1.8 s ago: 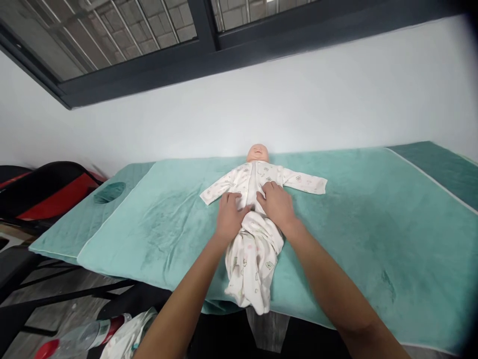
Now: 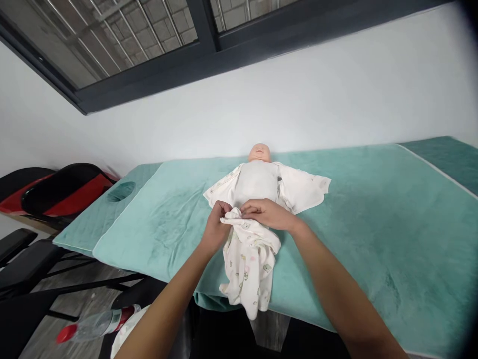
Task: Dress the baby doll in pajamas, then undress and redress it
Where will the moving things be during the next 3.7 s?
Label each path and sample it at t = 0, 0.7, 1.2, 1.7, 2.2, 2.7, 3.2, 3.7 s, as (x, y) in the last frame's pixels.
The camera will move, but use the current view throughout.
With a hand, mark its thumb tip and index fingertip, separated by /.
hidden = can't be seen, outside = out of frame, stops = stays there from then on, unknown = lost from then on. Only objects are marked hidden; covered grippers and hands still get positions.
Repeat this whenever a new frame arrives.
white patterned pajama pants: (250, 259) (254, 256) (252, 245) (253, 238) (253, 241) (251, 241) (249, 240) (250, 234)
left hand: (235, 217)/(228, 215) (234, 219)/(234, 221) (239, 186)/(238, 189) (236, 190)/(238, 192) (236, 205)/(238, 201) (235, 195)/(230, 193) (233, 192)/(234, 191) (239, 174)/(236, 175)
right hand: (244, 218)/(241, 218) (261, 210)/(264, 210) (268, 186)/(267, 187) (268, 182)/(277, 188) (272, 197)/(275, 196) (273, 189)/(277, 184) (266, 186)/(268, 185) (266, 172)/(273, 174)

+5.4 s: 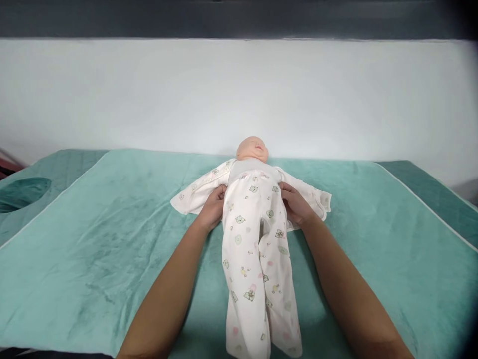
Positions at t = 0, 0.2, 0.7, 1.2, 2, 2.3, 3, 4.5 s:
left hand: (236, 201)/(234, 196) (236, 200)/(232, 196) (227, 189)/(231, 185) (226, 181)/(225, 182) (228, 179)/(229, 181) (228, 180)/(230, 181) (227, 180)/(230, 182) (237, 189)/(237, 188)
right hand: (275, 196)/(282, 195) (273, 196)/(277, 193) (274, 187)/(272, 188) (268, 186)/(268, 183) (265, 188)/(269, 188) (270, 183)/(273, 186) (279, 174)/(283, 175) (278, 181)/(279, 191)

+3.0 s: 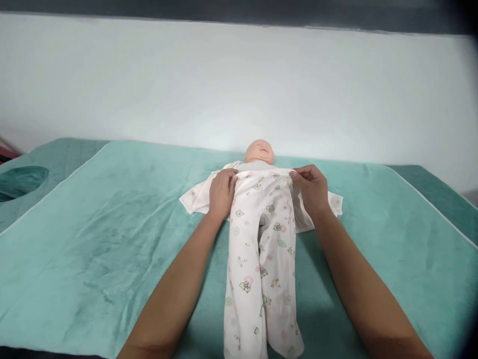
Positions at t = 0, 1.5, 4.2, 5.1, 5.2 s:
white patterned pajama pants: (261, 254) (275, 257) (265, 255) (267, 268) (266, 271)
left hand: (236, 177)/(238, 179) (246, 187)/(244, 187) unknown
right hand: (291, 173)/(294, 174) (289, 181)/(288, 191) (285, 194)/(279, 192) (284, 240)/(275, 242) (285, 242)/(279, 248)

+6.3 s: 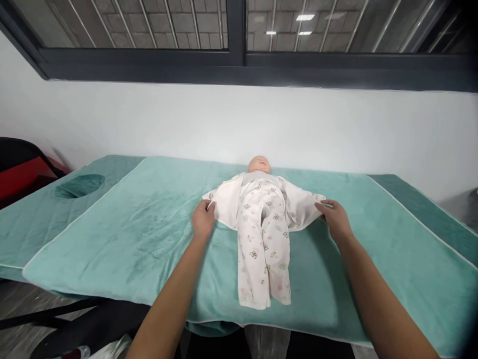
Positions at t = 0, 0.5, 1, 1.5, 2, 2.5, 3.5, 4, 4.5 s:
white patterned pajama top: (263, 199) (258, 199) (251, 202) (258, 199) (260, 202) (261, 206) (260, 203) stops
left hand: (214, 203)/(213, 204) (213, 203)/(212, 205) (212, 204)/(212, 205) (259, 212)/(260, 210) (250, 178)/(253, 182) (255, 172)/(257, 174) (258, 172)/(259, 173) stops
right hand: (314, 203)/(320, 201) (264, 195)/(261, 197) (237, 184)/(235, 181) (262, 172)/(253, 168) (266, 176)/(272, 181) (271, 177)/(277, 185) (264, 171)/(264, 174) (260, 174)/(258, 175) (258, 176)/(255, 179)

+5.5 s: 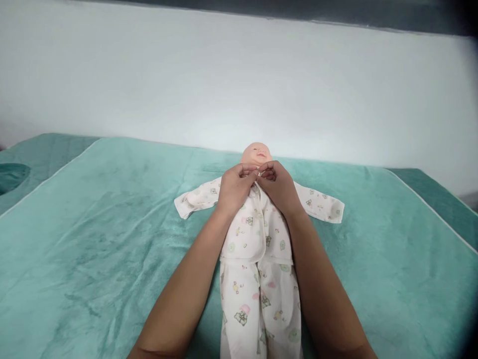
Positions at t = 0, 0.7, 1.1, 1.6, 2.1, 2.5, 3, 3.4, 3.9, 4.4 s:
left hand: (258, 173)/(259, 170) (257, 173)/(258, 171) (262, 176)/(261, 172) (257, 175)/(257, 170) (253, 186)/(257, 185) (259, 193)/(257, 194) (261, 189)/(259, 192) (260, 187)/(261, 190) (260, 188)/(261, 190) (257, 191)/(255, 184)
right hand: (257, 177)/(260, 172) (264, 176)/(262, 172) (263, 176)/(262, 172) (265, 174)/(264, 170) (257, 190)/(266, 195) (266, 195)/(265, 199) (270, 192)/(267, 194) (269, 194)/(264, 194) (262, 199)/(256, 196) (265, 195)/(262, 186)

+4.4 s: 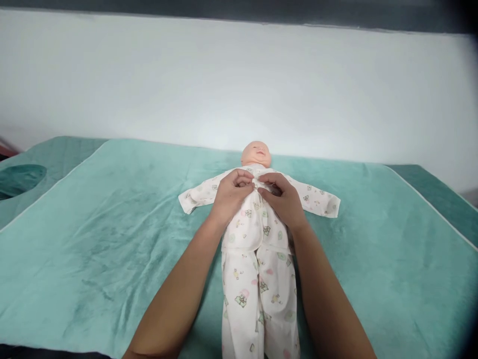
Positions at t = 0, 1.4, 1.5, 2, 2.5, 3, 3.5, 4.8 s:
left hand: (255, 186)/(254, 179) (253, 186)/(261, 189) (252, 186)/(262, 184) (251, 187)/(264, 186) (253, 183)/(259, 183) (257, 187)/(260, 181) (255, 195)/(254, 199) (263, 205)/(262, 206)
right hand: (262, 189)/(260, 181) (266, 187)/(265, 181) (266, 186)/(264, 182) (267, 190)/(264, 181) (265, 191)/(262, 180) (264, 189)/(263, 179) (266, 200)/(276, 205) (265, 202)/(271, 217)

